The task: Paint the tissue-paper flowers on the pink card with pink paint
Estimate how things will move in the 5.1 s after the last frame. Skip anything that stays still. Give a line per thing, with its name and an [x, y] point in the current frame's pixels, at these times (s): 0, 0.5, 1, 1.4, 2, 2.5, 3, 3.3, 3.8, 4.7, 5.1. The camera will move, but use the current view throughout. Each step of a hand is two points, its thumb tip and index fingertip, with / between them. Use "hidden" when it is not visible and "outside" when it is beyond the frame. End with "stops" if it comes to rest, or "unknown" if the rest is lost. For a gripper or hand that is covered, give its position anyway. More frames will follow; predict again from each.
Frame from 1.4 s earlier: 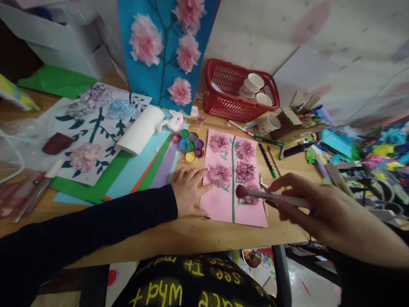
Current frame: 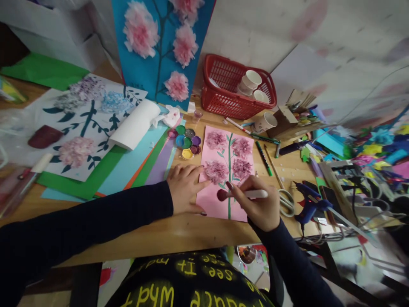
white-handled brush with round dark pink bristles: [242, 194] [225, 195] [223, 198] [219, 197] [219, 199] [223, 197] [268, 210] [256, 200] [223, 189] [219, 193] [215, 196]
right hand: [229, 188]/[239, 198] [220, 183]/[228, 199] [218, 186]/[224, 202] [214, 186]/[220, 201] [213, 188]/[220, 202] [220, 186]/[227, 202] [296, 194]/[271, 212] [291, 182]/[269, 198] [243, 176]/[240, 200] [222, 184]/[224, 198] [216, 193]/[215, 201]

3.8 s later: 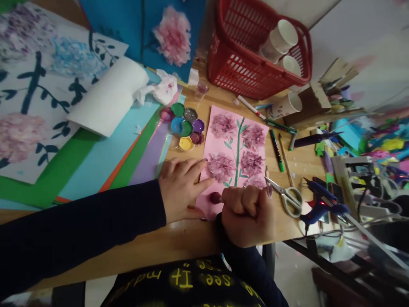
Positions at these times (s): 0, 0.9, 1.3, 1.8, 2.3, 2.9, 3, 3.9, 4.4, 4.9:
white-handled brush with round dark pink bristles: [230, 197] [223, 198] [218, 202] [214, 200] [220, 200] [226, 200] [233, 201] [264, 213] [281, 220] [271, 214]
right hand: [262, 184]/[253, 215] [228, 188]/[229, 203] [220, 201]/[217, 205] [224, 200]/[214, 206] unknown

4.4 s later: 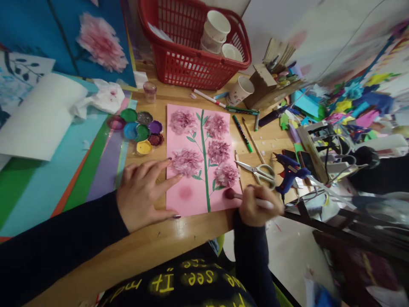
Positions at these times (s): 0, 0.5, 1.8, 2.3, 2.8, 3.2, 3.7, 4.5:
white-handled brush with round dark pink bristles: [249, 200] [242, 196] [239, 198] [234, 197] [238, 197] [236, 196] [233, 195] [231, 198]
left hand: [177, 208]/[180, 177] [180, 210]/[179, 182] [213, 245]/[221, 211] stops
right hand: [252, 188]/[254, 204] [239, 185]/[245, 203] [238, 199]/[244, 204] [241, 198]/[232, 199] [236, 198]/[249, 200] [234, 195]/[244, 198] [232, 196]/[237, 199] [241, 199]/[231, 200]

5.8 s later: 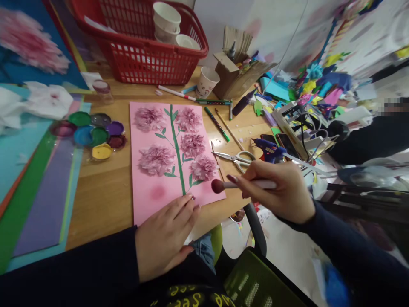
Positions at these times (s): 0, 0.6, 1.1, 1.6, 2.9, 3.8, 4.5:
white-handled brush with round dark pink bristles: [244, 185] [220, 183] [316, 179] [280, 147] [140, 119] [142, 124] [142, 126]
left hand: [194, 244]/[200, 210] [195, 245]/[200, 209] [193, 243]/[200, 210] [183, 231]/[188, 205] [141, 172]/[137, 152] stops
right hand: [235, 179]/[248, 188] [214, 176]/[226, 189] [281, 154]/[297, 182] [274, 127]/[288, 152] [137, 112]/[142, 121] [136, 121]/[143, 122] [144, 125]/[144, 125]

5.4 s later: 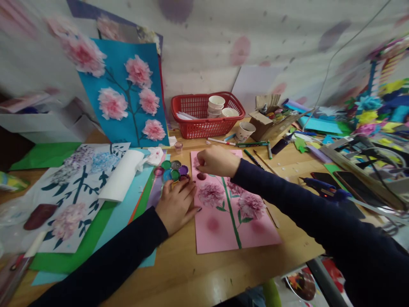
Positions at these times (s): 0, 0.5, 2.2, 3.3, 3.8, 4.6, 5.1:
white-handled brush with round dark pink bristles: [202, 170] [202, 168] [268, 114] [269, 135] [258, 163] [257, 166] [280, 156]
left hand: [200, 205]/[198, 189] [201, 210]/[203, 199] [200, 208]/[203, 199] [201, 215]/[203, 204] [197, 218]/[203, 208] stops
right hand: [201, 165]/[204, 165] [201, 164]/[203, 165] [251, 115]/[264, 114] [261, 129]/[272, 134] [257, 159]/[263, 160] [257, 161]/[264, 163] [274, 150]/[284, 155]

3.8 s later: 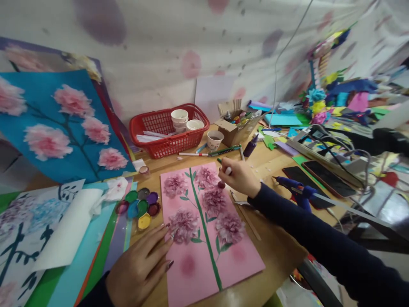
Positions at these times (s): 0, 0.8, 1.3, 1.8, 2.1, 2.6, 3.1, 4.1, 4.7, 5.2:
white-handled brush with round dark pink bristles: [226, 177] [226, 179] [242, 167] [229, 180] [228, 180] [225, 183] [225, 181] [229, 173] [226, 180] [228, 177]
right hand: [224, 172]/[229, 173] [225, 173]/[231, 175] [236, 162]/[247, 165] [228, 181]/[230, 182] [229, 184]/[230, 182] [223, 185]/[230, 185] [224, 183]/[225, 179] [224, 179]/[232, 173] [225, 177]/[230, 179] [226, 173]/[232, 176]

